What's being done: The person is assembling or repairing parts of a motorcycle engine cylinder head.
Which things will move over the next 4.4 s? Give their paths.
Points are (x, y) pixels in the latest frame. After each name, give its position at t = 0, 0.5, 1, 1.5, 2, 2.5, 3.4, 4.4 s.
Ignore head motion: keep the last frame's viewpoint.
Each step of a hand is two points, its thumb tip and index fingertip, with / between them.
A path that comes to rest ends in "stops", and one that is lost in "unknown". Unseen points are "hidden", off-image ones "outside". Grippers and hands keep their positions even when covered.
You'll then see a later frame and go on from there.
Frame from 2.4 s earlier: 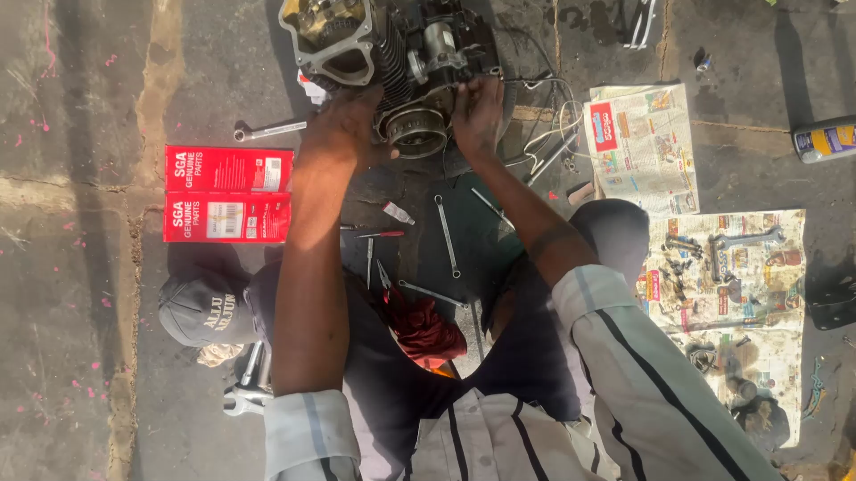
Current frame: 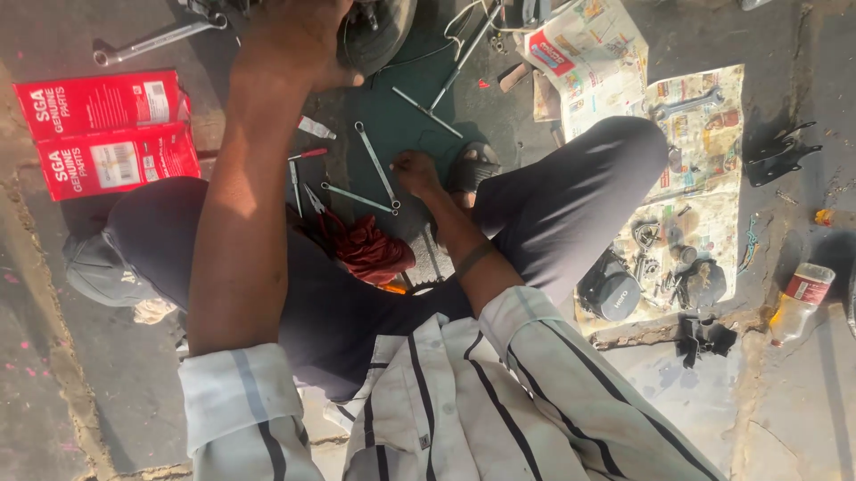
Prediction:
silver ring spanner: hidden hidden hidden hidden hidden (489, 97) outside outside
right hand: (390, 166)/(394, 164) (367, 203)/(373, 200) (389, 154)/(389, 151) outside (404, 11)/(400, 22) (490, 162)/(498, 165) (285, 61)/(268, 44) (309, 17)/outside

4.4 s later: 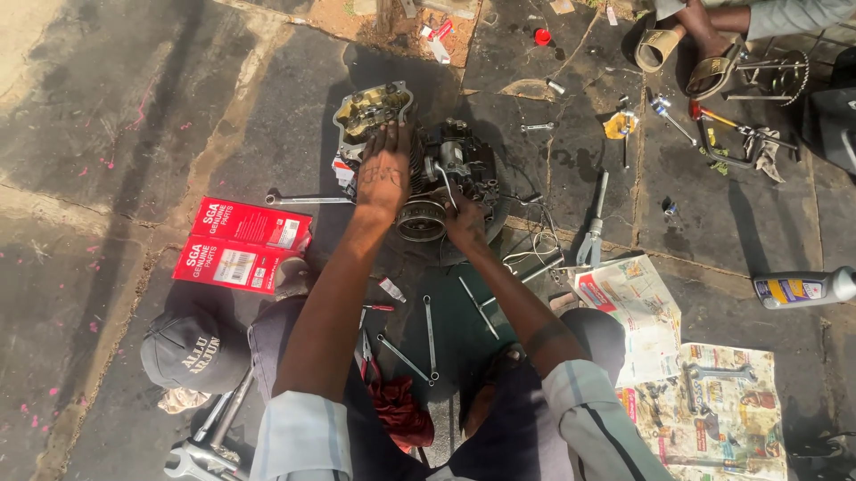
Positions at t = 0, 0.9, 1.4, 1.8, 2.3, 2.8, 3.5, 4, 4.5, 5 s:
silver ring spanner: (447, 186) (467, 164) (452, 183) (458, 185) (451, 175) (456, 198) (449, 194) (458, 194) (466, 194) (457, 195)
left hand: (393, 160)/(397, 118) (398, 164)/(409, 115) (401, 168)/(406, 117) (399, 161)/(407, 117) (403, 164)/(407, 116) (408, 164)/(400, 114) (413, 142)/(404, 129) (410, 146)/(403, 126) stops
right hand: (448, 198)/(448, 175) (459, 182)/(458, 169) (451, 198)/(452, 172) (452, 195)/(452, 184) (449, 189)/(450, 173) (447, 226)/(447, 194) (451, 226)/(447, 212) (441, 206)/(440, 196) (465, 227)/(471, 220) (467, 232)/(468, 218)

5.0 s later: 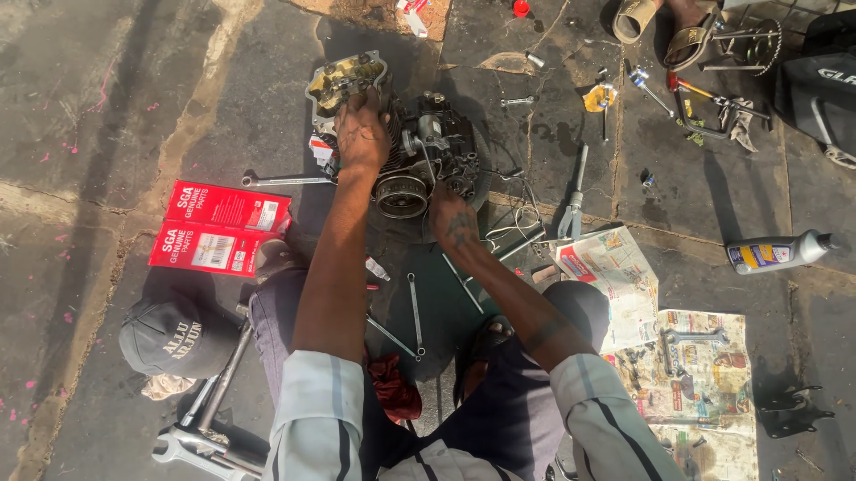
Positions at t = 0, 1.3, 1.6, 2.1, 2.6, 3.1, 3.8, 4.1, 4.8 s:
motorcycle engine with open cylinder head: (396, 136) (406, 143) (408, 144) (406, 149) (408, 148) (414, 151) (425, 156) (426, 140) (436, 141)
silver ring spanner: (429, 166) (390, 138) (387, 138) hidden hidden hidden (450, 338) (465, 328) (465, 328)
left hand: (383, 119)/(372, 89) (399, 116)/(387, 87) (394, 116)/(388, 91) (399, 120)/(389, 99) (399, 120)/(392, 102) (387, 124)/(390, 106) (391, 126)/(397, 109) (396, 116)/(401, 93) (416, 125)/(413, 91)
right hand: (440, 203)/(441, 189) (425, 130)/(433, 128) (421, 126)/(429, 131) (394, 83)/(403, 88) (402, 57)/(410, 70) (444, 220)/(452, 220) (452, 330)/(459, 330) (535, 246)/(529, 249) unknown

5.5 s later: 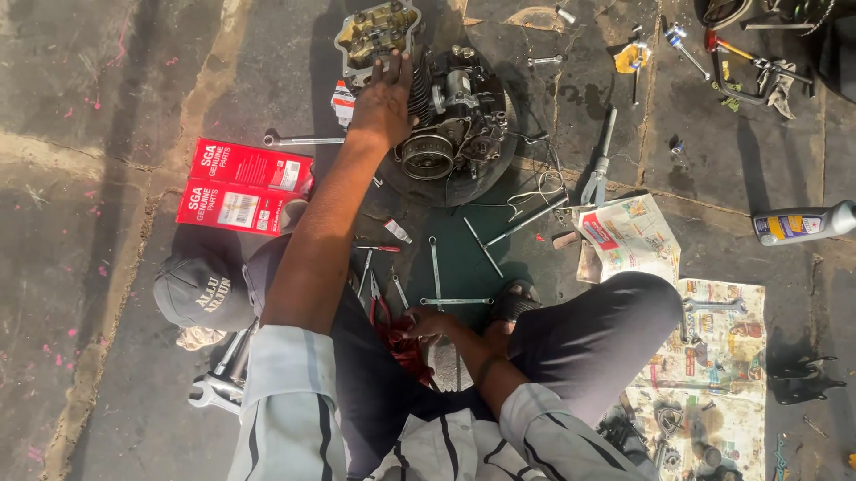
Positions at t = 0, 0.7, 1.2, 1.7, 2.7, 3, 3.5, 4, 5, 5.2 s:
motorcycle engine with open cylinder head: (425, 96) (437, 64) (437, 64) (437, 64) (447, 63) (440, 71) (437, 75) (437, 82) (429, 89) (430, 104)
silver ring spanner: (404, 302) (427, 277) stops
left hand: (415, 117)/(405, 49) (405, 184)/(399, 153) (397, 200)/(399, 159) (392, 218)/(386, 185) (351, 8)/(370, 22) outside/(380, 9) (358, 27)/(358, 26) (357, 42)/(354, 35) (376, 22)/(378, 20) (375, 24)/(378, 36)
right hand: (405, 339)/(405, 312) (423, 292)/(412, 270) (475, 238)/(464, 207) (487, 247)/(475, 216) (523, 83)/(525, 85) (514, 101)/(524, 96) (515, 90)/(517, 82) (512, 99)/(518, 94) (541, 49)/(537, 44) (557, 68)/(556, 61)

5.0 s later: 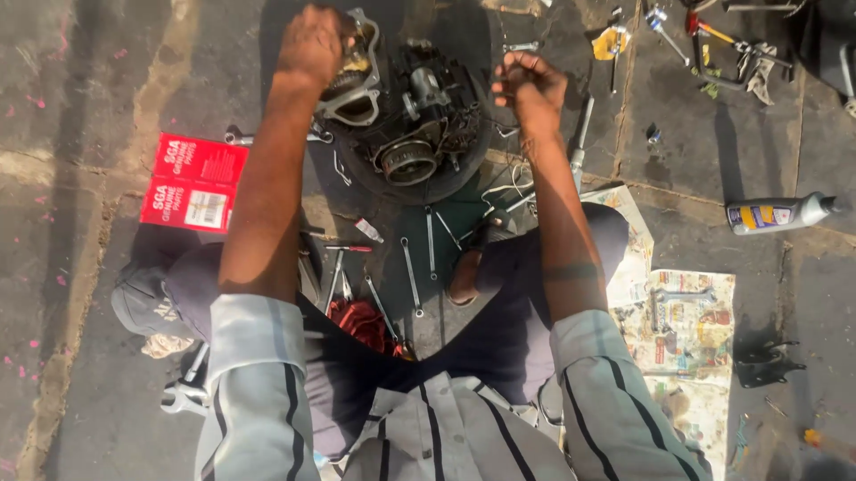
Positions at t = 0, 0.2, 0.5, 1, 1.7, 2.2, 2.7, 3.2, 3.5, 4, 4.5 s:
motorcycle engine with open cylinder head: (395, 104) (397, 117) (404, 115) (417, 107) (418, 100) (403, 113) (401, 129) (403, 154) (415, 146) stops
short steel rocker shaft pin: hidden hidden hidden hidden hidden hidden hidden (487, 108) (436, 73) (413, 49) (400, 53)
left hand: (335, 29)/(337, 26) (334, 29)/(339, 40) (336, 45)/(334, 43) (373, 48)/(374, 48) (371, 46)/(380, 37) (362, 78)/(364, 63) (365, 47)/(371, 56) (360, 50)/(370, 61) (366, 76)/(372, 72) (369, 77)/(379, 75) (371, 70)/(384, 71)
right hand: (513, 64)/(509, 58) (530, 84)/(530, 75) (490, 201)/(492, 181) (478, 187)/(480, 167) (501, 200)/(507, 185) (510, 185)/(511, 172) (508, 161)/(513, 162) (486, 105)/(492, 97) (437, 78)/(442, 80) (413, 46)/(423, 53) (423, 54)/(402, 48)

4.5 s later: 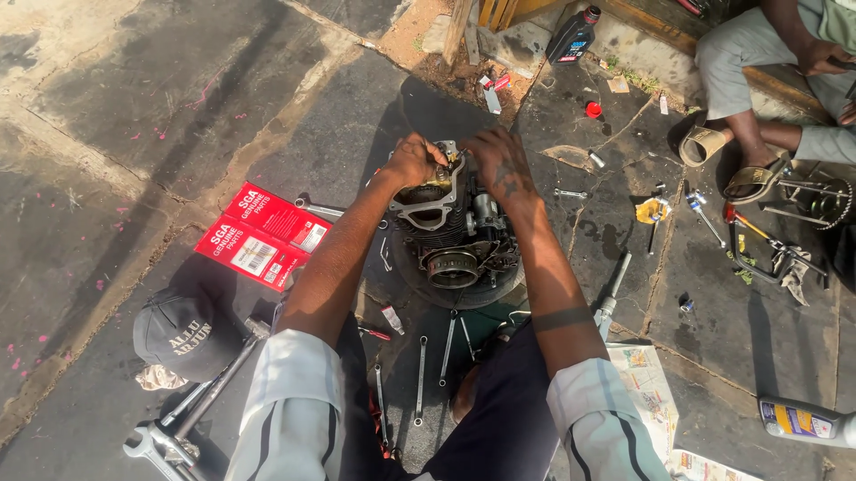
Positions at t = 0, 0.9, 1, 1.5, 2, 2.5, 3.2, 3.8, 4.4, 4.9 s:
motorcycle engine with open cylinder head: (448, 218) (451, 206) (452, 203) (451, 202) (454, 202) stops
short steel rocker shaft pin: (461, 147) hidden hidden hidden hidden (467, 138) (458, 155) (453, 126) (471, 134) (450, 149)
left hand: (431, 159)/(440, 163) (444, 143)/(451, 149) (445, 150)/(449, 146) (436, 149)/(445, 146) (442, 156)/(455, 151) (442, 151)/(455, 151) (456, 153)/(447, 141) (445, 118)/(446, 115) (457, 134)/(448, 142) (446, 117)/(449, 146)
right hand: (479, 152)/(464, 144) (477, 138)/(467, 131) (477, 137)/(467, 130) (478, 137)/(465, 130) (477, 136)/(462, 129) (486, 146)/(466, 133) (459, 166)/(456, 147) (458, 135)/(463, 124) (473, 133)/(480, 125) (453, 173)/(445, 148)

